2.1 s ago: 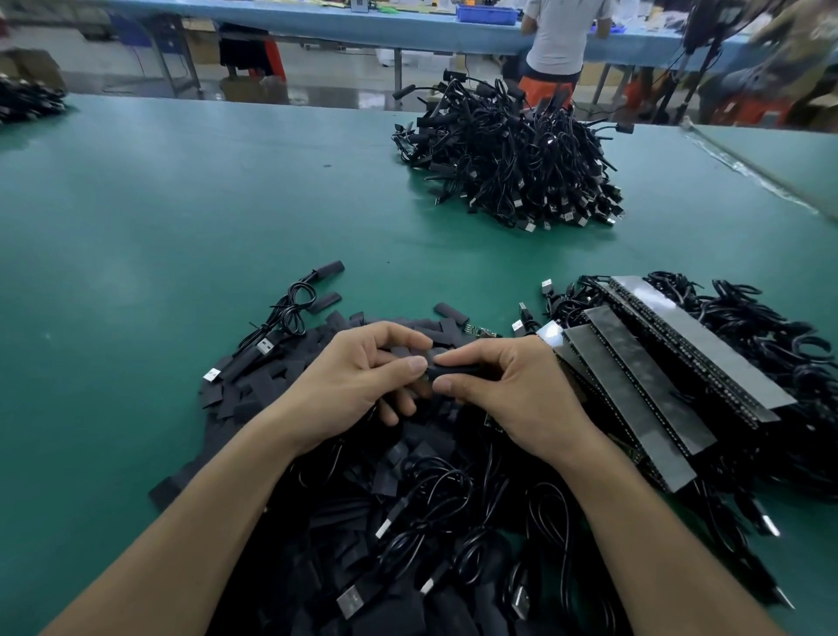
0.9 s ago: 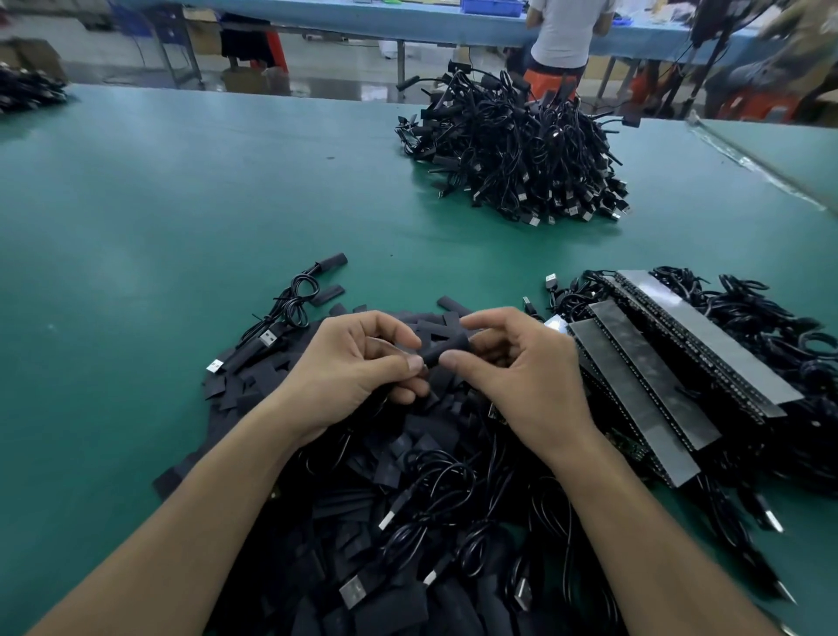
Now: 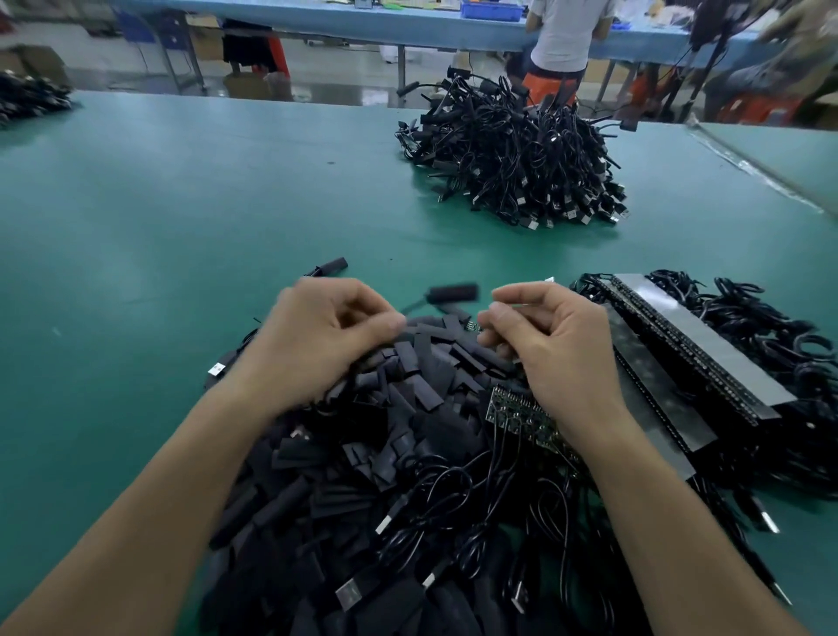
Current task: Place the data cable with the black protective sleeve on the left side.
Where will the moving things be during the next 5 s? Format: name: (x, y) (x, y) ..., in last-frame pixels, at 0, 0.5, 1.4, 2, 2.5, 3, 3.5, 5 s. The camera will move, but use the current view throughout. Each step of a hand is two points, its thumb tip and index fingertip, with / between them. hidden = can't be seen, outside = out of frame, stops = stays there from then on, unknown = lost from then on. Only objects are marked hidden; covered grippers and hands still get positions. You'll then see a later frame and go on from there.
coiled black USB cable: (327, 397) (301, 300) (270, 336) stops
black protective sleeve: (453, 294) (315, 264) stops
coiled black USB cable: (432, 492) (432, 492) (415, 495) (408, 504) (401, 501) (394, 376) (424, 401) (425, 413)
black protective sleeve: hidden hidden hidden hidden hidden hidden (465, 338) (451, 350)
coiled black USB cable: (479, 522) (479, 522) (463, 504) (452, 513) (433, 505) (436, 493) stops
green circuit board strip with cables: (526, 420) (516, 415) (496, 386) (484, 389) (467, 391) (476, 399) (484, 406) (484, 406)
left hand: (406, 320)/(397, 323) (309, 299)/(302, 274) (469, 357)/(464, 357) (462, 349)/(463, 360) (444, 334)/(449, 347) (360, 255)/(375, 282) (399, 321)/(401, 303) (408, 331)/(404, 314)
right hand: (491, 310)/(493, 300) (513, 411)/(489, 378) (466, 354)/(471, 355) (456, 357)/(460, 365) (440, 351)/(442, 364) (454, 349)/(452, 337) (456, 346)/(463, 342) (442, 356)/(438, 336)

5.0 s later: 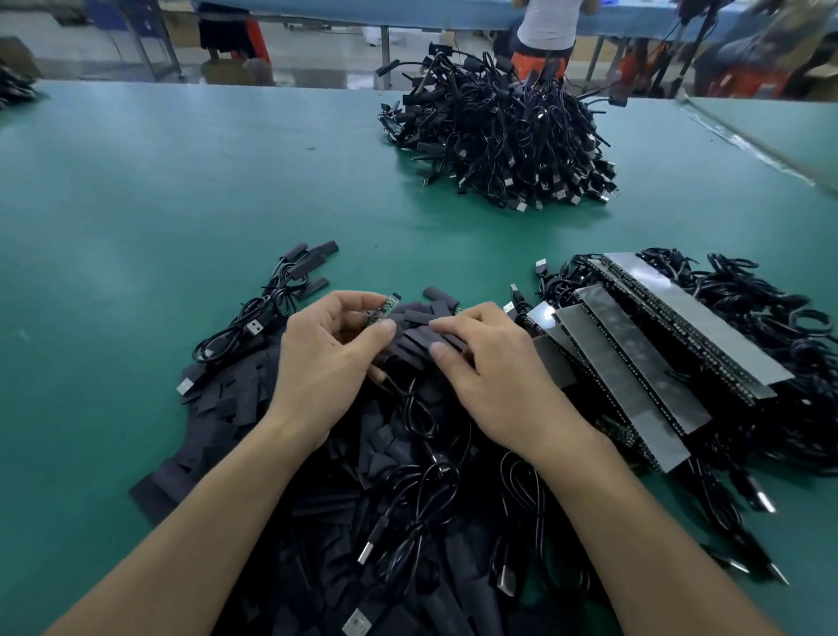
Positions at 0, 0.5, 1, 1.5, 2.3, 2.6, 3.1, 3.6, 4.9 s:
coiled black USB cable: (414, 407) (411, 401) (412, 402) (410, 402) (401, 403) (402, 403) (403, 403) (408, 409) (419, 426)
black protective sleeve: (439, 340) (426, 335) (424, 331) (434, 335) (444, 329) (443, 330) (442, 334) (438, 344) (441, 349)
left hand: (393, 322)/(388, 303) (394, 316)/(388, 303) (406, 325)/(400, 304) (396, 319)/(404, 309) (380, 328)/(407, 323) (378, 329)/(407, 326) (385, 330)/(411, 328) (408, 337)/(411, 310) (407, 343)/(418, 359)
right hand: (429, 347)/(425, 325) (436, 343)/(426, 340) (439, 330)/(428, 323) (423, 348)/(425, 317) (427, 333)/(426, 323) (425, 333)/(425, 322) (423, 342)/(424, 320) (424, 354)/(420, 337) (422, 354)/(419, 330)

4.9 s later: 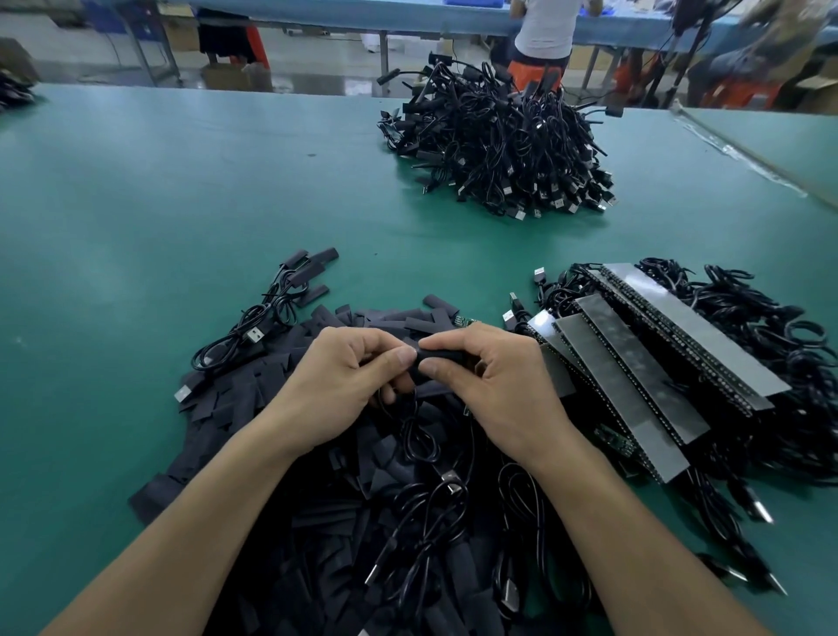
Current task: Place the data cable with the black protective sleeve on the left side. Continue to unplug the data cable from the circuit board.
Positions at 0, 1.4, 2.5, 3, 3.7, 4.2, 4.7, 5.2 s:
black protective sleeve: (441, 358) (428, 337) stops
left hand: (407, 352)/(418, 368) (414, 353)/(423, 335) (411, 356)/(409, 354) (421, 362)/(410, 362) stops
right hand: (422, 363)/(420, 339) (439, 337)/(439, 309) (436, 341)/(442, 317) (436, 340)/(447, 316) (441, 339)/(449, 320) (444, 337)/(450, 315) (431, 344)/(442, 320) (438, 335)/(448, 303)

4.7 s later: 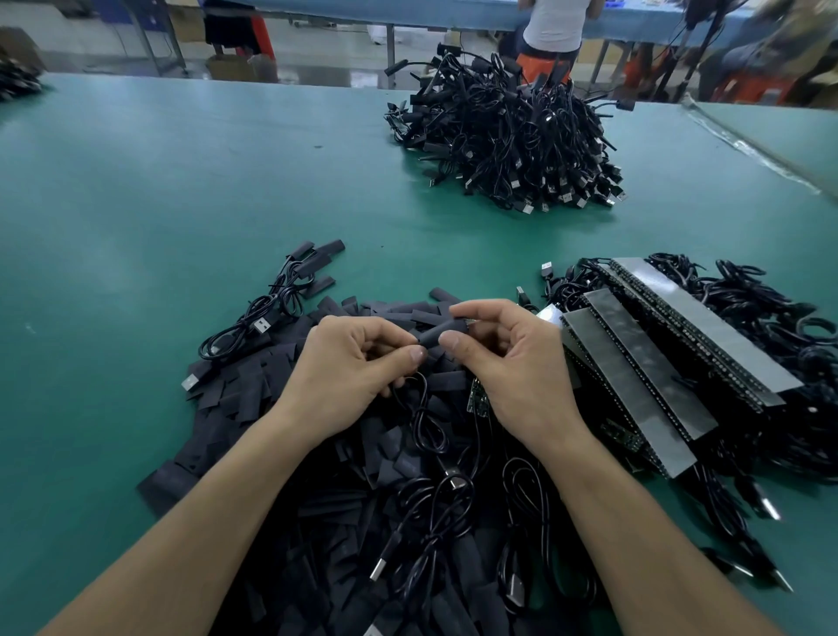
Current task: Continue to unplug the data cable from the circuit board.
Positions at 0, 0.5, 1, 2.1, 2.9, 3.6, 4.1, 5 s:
coiled black USB cable: (426, 418) (425, 418) (427, 419) (275, 300) stops
black protective sleeve: (441, 330) (441, 327) (438, 328) (299, 260) stops
coiled black USB cable: (432, 511) (432, 511) (432, 511) (432, 511) (432, 511) (430, 504) (425, 507) (429, 459)
coiled black USB cable: (526, 505) (526, 505) (526, 505) (526, 505) (526, 505) (499, 489) (497, 491) (463, 457)
green circuit board strip with cables: (481, 399) (481, 399) (481, 399) (493, 396) (497, 385) (489, 384) (484, 389) (509, 401)
left hand: (421, 354)/(420, 354) (421, 352)/(416, 353) (420, 353)/(414, 359) (412, 292)/(413, 302) (486, 406)/(472, 379) (451, 362)/(445, 359) (459, 368)/(444, 370) (387, 289)/(398, 323)
right hand: (437, 337)/(448, 312) (444, 327)/(455, 295) (446, 331)/(453, 307) (477, 400)/(465, 348) (481, 384)/(476, 348) (443, 346)/(456, 351) (437, 345)/(441, 368) (502, 355)/(480, 332)

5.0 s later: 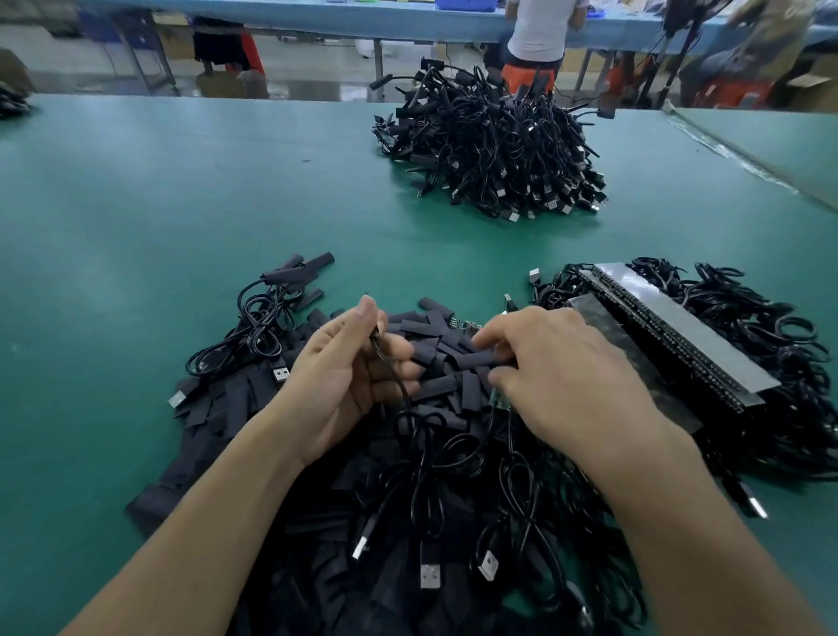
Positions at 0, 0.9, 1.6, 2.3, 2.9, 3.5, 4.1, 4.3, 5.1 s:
coiled black USB cable: (422, 469) (379, 466) (379, 462) (380, 461) (379, 462) (380, 465) (380, 469) (381, 471) (386, 478)
black protective sleeve: (477, 358) (434, 338) (457, 326) (455, 336) (455, 341) (450, 352) stops
left hand: (374, 301)/(386, 334) (396, 322)/(405, 324) (401, 337)/(413, 323) (399, 341)/(413, 329) (401, 346)/(417, 337) (400, 352)/(418, 344) (410, 342)/(415, 330) (411, 346)/(402, 330) (421, 356)/(417, 346)
right hand: (490, 363)/(469, 340) (442, 348)/(428, 326) (435, 342)/(448, 315) (436, 348)/(444, 327) (434, 356)/(441, 326) (432, 372)/(436, 342) (432, 354)/(437, 334) (433, 358)/(438, 333) (434, 358)/(434, 324)

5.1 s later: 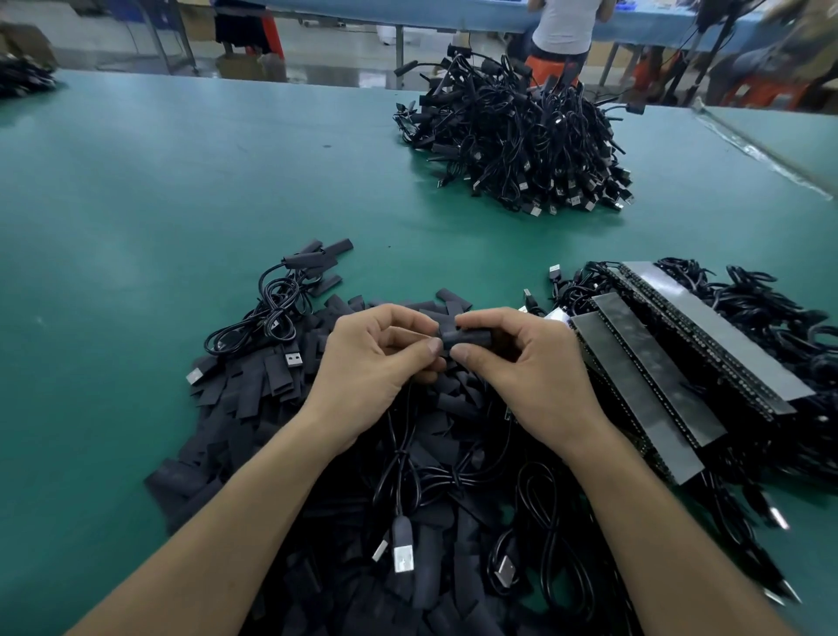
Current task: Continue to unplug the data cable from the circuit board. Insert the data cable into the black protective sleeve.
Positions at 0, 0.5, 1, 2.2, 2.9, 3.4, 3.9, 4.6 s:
coiled black USB cable: (399, 466) (398, 462) (397, 464) (286, 309) (276, 314) stops
black protective sleeve: (466, 340) (455, 325) (454, 328) (313, 269) (350, 269) stops
coiled black USB cable: (458, 472) (458, 472) (458, 472) (458, 472) (450, 478) (450, 469) (445, 482) (448, 407)
green circuit board strip with cables: hidden hidden hidden (526, 408) (487, 375) (491, 373) (487, 379) (510, 383)
left hand: (437, 347)/(435, 336) (435, 347)/(426, 333) (436, 349)/(424, 335) (322, 307)/(258, 284) (471, 334)/(461, 344) (471, 349)/(463, 357) (461, 358)/(454, 369) (397, 283)/(402, 301)
right hand: (451, 350)/(453, 315) (457, 334)/(467, 297) (460, 333)/(470, 309) (512, 407)/(510, 384) (449, 349)/(466, 345) (466, 332)/(466, 345) (459, 338)/(462, 352) (485, 343)/(485, 344)

